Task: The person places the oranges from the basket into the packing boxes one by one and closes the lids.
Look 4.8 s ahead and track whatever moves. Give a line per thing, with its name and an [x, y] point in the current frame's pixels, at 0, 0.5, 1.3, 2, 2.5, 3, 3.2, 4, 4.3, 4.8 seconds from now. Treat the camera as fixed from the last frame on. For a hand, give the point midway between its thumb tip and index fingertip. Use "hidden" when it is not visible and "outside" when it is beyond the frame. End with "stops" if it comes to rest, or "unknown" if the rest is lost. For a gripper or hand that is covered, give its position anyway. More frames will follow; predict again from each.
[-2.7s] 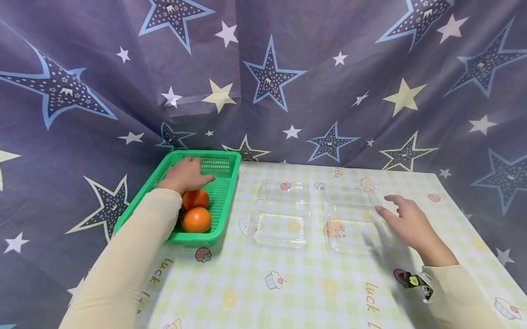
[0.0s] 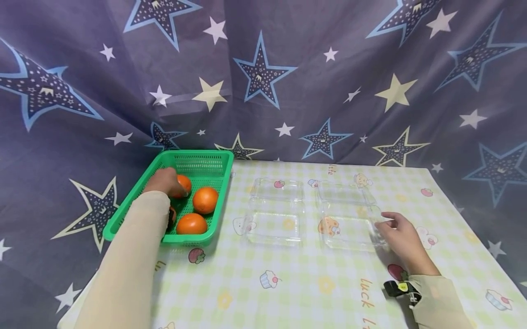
orange: [182, 186] [179, 181] [176, 173] [178, 165] [181, 158] [186, 153] [187, 152] [192, 147] [195, 144] [204, 143]
left hand: [176, 188] [173, 179] [173, 172] [178, 161] [179, 160] [184, 153] [186, 151] [190, 146] [192, 143] [202, 141]

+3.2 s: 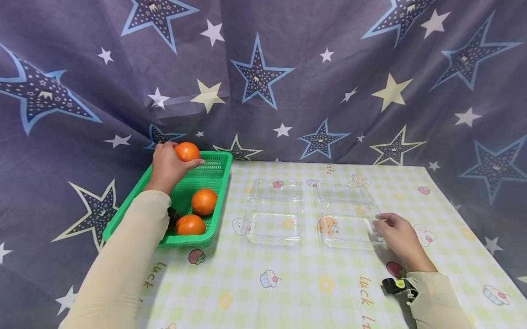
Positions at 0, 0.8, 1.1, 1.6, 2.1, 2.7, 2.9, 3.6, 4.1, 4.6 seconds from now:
orange: [186, 154] [191, 148] [193, 145] [203, 144] [213, 147] [232, 159] [240, 162] [262, 163] [282, 167] [301, 176]
left hand: [185, 153] [189, 147] [191, 144] [201, 142] [211, 145] [230, 158] [239, 159] [260, 161] [279, 165] [299, 175]

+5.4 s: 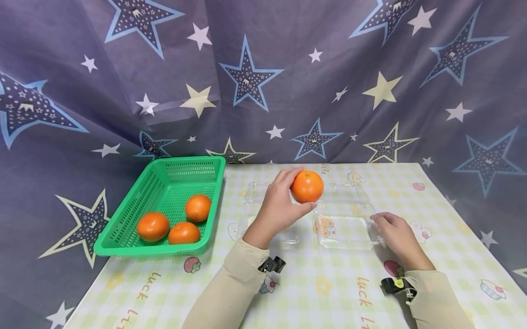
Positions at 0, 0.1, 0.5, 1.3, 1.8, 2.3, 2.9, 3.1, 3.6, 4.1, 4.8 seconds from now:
orange: [307, 186] [308, 188] [315, 195] [327, 207] [341, 210] [352, 215] [357, 219] [359, 221] stops
left hand: [303, 186] [304, 187] [310, 194] [323, 208] [334, 211] [343, 214] [350, 219] [352, 221] stops

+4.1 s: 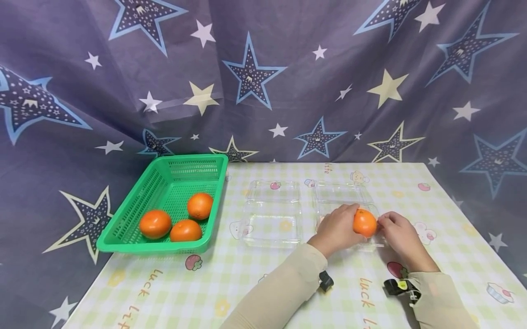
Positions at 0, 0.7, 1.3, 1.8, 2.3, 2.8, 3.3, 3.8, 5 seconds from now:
left hand: [355, 219] [358, 222] [358, 221] [359, 223] [360, 220] [347, 210] [334, 196] [311, 183] [259, 170]

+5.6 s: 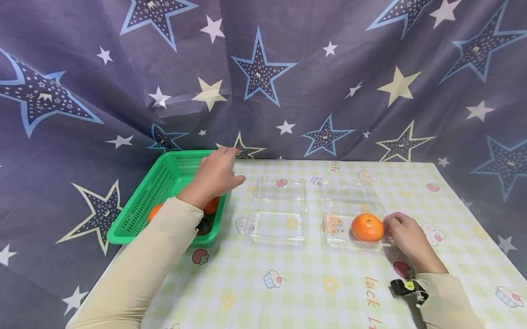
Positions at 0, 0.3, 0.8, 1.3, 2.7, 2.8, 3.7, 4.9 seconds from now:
left hand: [237, 165] [230, 164] [219, 167] [215, 173] [211, 188] [210, 190] [208, 202] [206, 206]

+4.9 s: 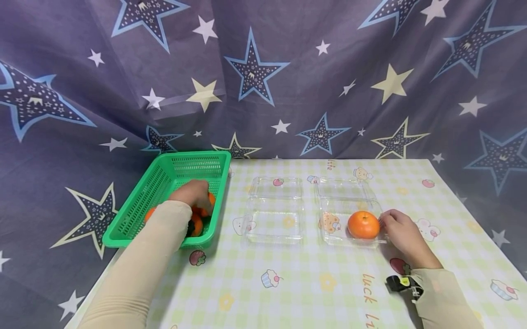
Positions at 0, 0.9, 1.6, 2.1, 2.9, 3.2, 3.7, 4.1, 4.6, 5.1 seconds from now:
orange: [206, 203] [203, 197] [203, 183] [201, 171] [213, 166] [223, 165] [235, 168] [253, 173] [271, 175] [284, 177]
left hand: [202, 207] [200, 200] [200, 184] [200, 172] [209, 168] [219, 166] [232, 168] [249, 175] [265, 174] [279, 177]

